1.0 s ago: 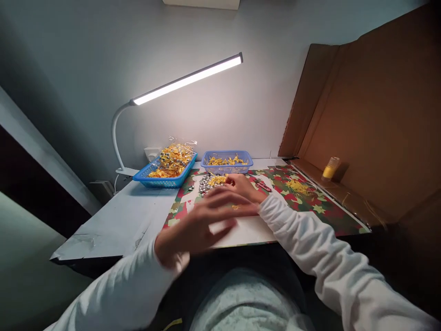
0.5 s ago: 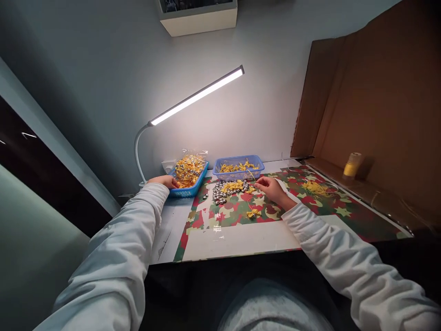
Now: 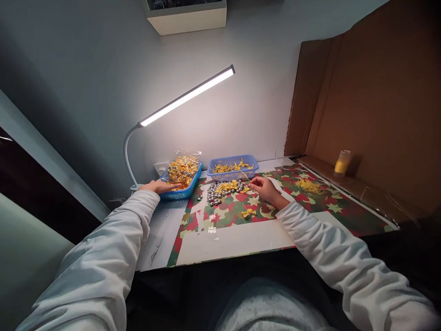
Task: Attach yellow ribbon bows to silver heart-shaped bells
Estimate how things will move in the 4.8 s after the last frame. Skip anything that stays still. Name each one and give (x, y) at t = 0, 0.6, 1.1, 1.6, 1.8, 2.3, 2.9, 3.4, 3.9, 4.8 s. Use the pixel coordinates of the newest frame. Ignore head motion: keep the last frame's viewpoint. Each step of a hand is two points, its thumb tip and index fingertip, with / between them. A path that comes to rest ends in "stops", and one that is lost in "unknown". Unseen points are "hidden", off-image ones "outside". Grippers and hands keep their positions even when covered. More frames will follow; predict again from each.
bunch of thin gold ties: hidden hidden hidden (169, 166) (168, 148) (202, 144) (214, 188) stops
single thin gold tie: (246, 177) (246, 177) (246, 178) (244, 178) (245, 178) (248, 175) (250, 174) (249, 175) (269, 155) (249, 184)
left hand: (179, 185)/(170, 188) (174, 186)/(169, 195) (170, 175)/(170, 182) (166, 165)/(165, 170) (160, 153)/(160, 161) (197, 153)/(200, 161) (204, 185)/(210, 182) (212, 189)/(211, 188) (253, 210)/(250, 205) (236, 189)/(234, 187)
right hand: (248, 184)/(251, 186) (249, 185)/(252, 187) (249, 186)/(252, 188) (248, 187)/(250, 189) (249, 185)/(252, 188) (250, 183)/(253, 185) (252, 182)/(255, 185) (251, 183)/(254, 185) (270, 164)/(271, 165) (250, 190)/(252, 189)

